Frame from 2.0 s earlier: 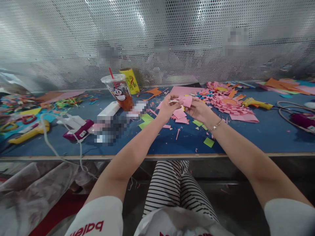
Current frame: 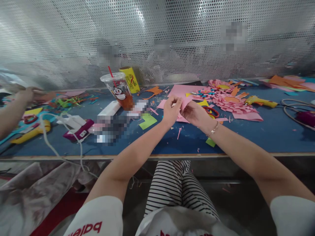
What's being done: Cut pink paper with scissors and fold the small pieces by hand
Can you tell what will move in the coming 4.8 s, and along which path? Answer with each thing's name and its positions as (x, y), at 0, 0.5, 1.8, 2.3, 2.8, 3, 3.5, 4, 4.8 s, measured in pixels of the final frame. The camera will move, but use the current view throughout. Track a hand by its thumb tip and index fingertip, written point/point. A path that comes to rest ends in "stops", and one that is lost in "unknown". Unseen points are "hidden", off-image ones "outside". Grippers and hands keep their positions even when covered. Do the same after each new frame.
small pink paper piece: (186, 102) (186, 101) (187, 100) (188, 100) (188, 99) (188, 98) (190, 97) (190, 98) (189, 101)
left hand: (183, 97)/(180, 105) (184, 99)/(181, 104) (184, 101)/(183, 101) (184, 101)/(185, 102) (187, 105)/(186, 101) (183, 99)/(184, 99) (185, 102)/(189, 97) (186, 103)/(189, 99) (185, 100)/(180, 103)
right hand: (183, 104)/(186, 103) (183, 103)/(186, 101) (186, 99)/(189, 100) (186, 99)/(187, 99) (187, 97)/(185, 98) (184, 97)/(185, 100) (185, 98)/(187, 99) (185, 98)/(185, 97) (187, 99)/(185, 100)

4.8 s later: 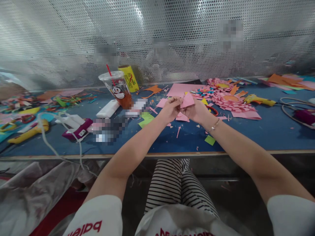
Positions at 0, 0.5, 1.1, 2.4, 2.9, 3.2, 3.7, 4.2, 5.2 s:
small pink paper piece: (188, 100) (188, 100) (187, 102) (184, 97) (185, 99) (182, 98) (181, 97) (182, 100) (183, 100)
right hand: (186, 98)/(184, 99) (187, 97)/(186, 96) (186, 100)/(186, 99) (183, 100)/(184, 100) (183, 102)/(185, 102) (181, 103)/(184, 97) (185, 99)/(187, 96) (181, 99)/(182, 101) (181, 101)/(185, 102)

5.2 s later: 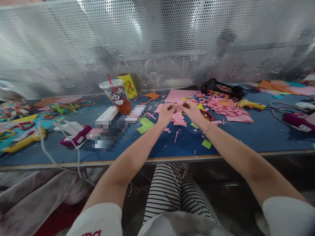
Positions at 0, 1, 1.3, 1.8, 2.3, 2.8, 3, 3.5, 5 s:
small pink paper piece: (180, 106) (178, 103) (178, 104) (179, 106) (180, 108) (179, 114) (177, 110) (179, 108) (164, 97)
left hand: (178, 106)/(179, 108) (177, 107)/(175, 106) (178, 107)/(174, 106) (177, 110)/(176, 108) (181, 109)/(177, 111) (179, 111)/(176, 112) (176, 106)/(175, 108) (179, 110)/(177, 109) (167, 98)/(167, 102)
right hand: (178, 106)/(182, 108) (180, 105)/(181, 104) (180, 105)/(181, 106) (179, 107)/(179, 108) (179, 108)/(181, 109) (181, 115)/(183, 114) (180, 112)/(184, 110) (178, 110)/(181, 112) (183, 110)/(185, 110)

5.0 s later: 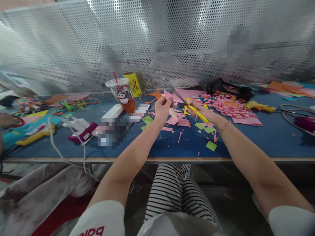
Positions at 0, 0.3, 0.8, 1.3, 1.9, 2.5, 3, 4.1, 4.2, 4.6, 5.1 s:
small pink paper piece: (169, 96) (169, 96) (170, 96) (169, 96) (175, 105) (178, 106) (182, 108) (183, 108) (183, 109) (182, 106) (183, 106)
cream paper square: (173, 113) (173, 113) (174, 113) (173, 113) (166, 96) (157, 109) stops
left hand: (172, 97)/(172, 101) (172, 98)/(171, 102) (173, 98)/(173, 102) (173, 97)/(172, 101) (180, 105)/(175, 109) (181, 110)/(174, 114) (184, 113)/(178, 116) (183, 107)/(181, 111) (184, 108)/(182, 111) (183, 108)/(180, 107) (185, 108)/(182, 110)

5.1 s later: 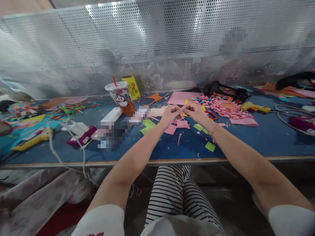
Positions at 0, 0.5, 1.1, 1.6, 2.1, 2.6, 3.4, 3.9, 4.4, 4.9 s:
right hand: (183, 110)/(185, 111) (183, 110)/(185, 112) (182, 113)/(184, 106) (182, 113)/(182, 109) (184, 112)/(183, 108) (184, 113)/(183, 102) (184, 109)/(180, 109) (185, 109)/(181, 110) (186, 112)/(180, 113) (185, 111)/(179, 108)

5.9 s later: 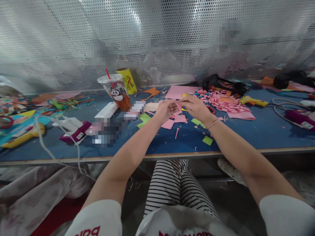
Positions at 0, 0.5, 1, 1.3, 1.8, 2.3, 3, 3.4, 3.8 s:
small pink paper piece: (179, 104) (180, 102) (180, 103) (180, 104) (176, 98) (180, 102) stops
left hand: (177, 101)/(177, 103) (179, 100)/(178, 102) (179, 101)/(179, 103) (180, 102)/(179, 105) (177, 101)/(175, 100) (179, 103)/(175, 102) (180, 102)/(178, 102) (181, 104)/(179, 104) (182, 106)/(181, 104)
right hand: (184, 105)/(176, 106) (182, 99)/(181, 100) (181, 101)/(181, 104) (180, 100)/(182, 106) (180, 106)/(178, 98) (183, 101)/(182, 102) (183, 99)/(183, 98) (181, 101)/(182, 101) (181, 102)/(180, 102)

